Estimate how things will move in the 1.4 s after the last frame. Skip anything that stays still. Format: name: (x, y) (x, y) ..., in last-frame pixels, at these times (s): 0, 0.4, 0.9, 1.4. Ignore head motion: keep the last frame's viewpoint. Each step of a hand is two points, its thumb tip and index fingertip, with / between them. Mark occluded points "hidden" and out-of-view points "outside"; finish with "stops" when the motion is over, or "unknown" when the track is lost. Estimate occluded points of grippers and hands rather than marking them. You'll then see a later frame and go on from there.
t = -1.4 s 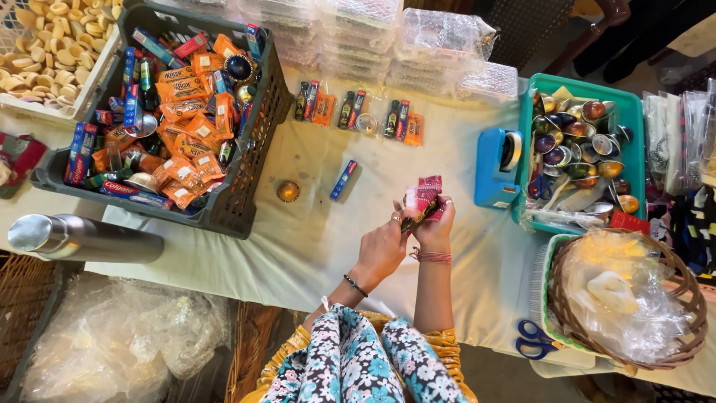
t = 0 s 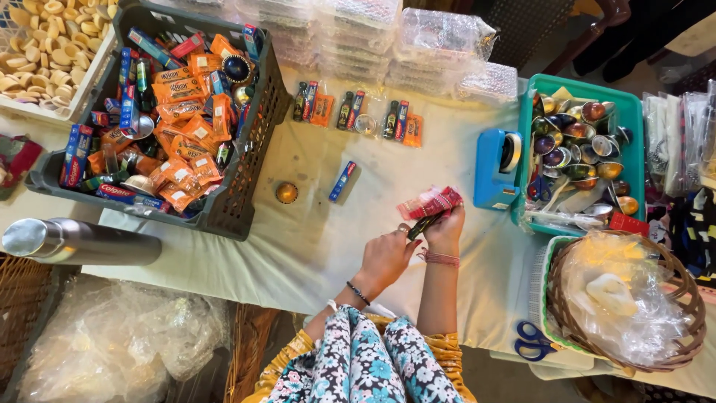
red and pink plastic packet: (431, 203) (411, 188) (398, 195) (416, 203)
small dark bottle: (422, 226) (412, 203) (400, 210) (409, 226)
left hand: (417, 242)/(404, 232) (414, 211)/(403, 220) (407, 215)/(405, 240) (404, 242)/(398, 249)
right hand: (458, 196)/(441, 185) (433, 186)/(421, 182) (418, 185)/(406, 181) (434, 192)/(422, 186)

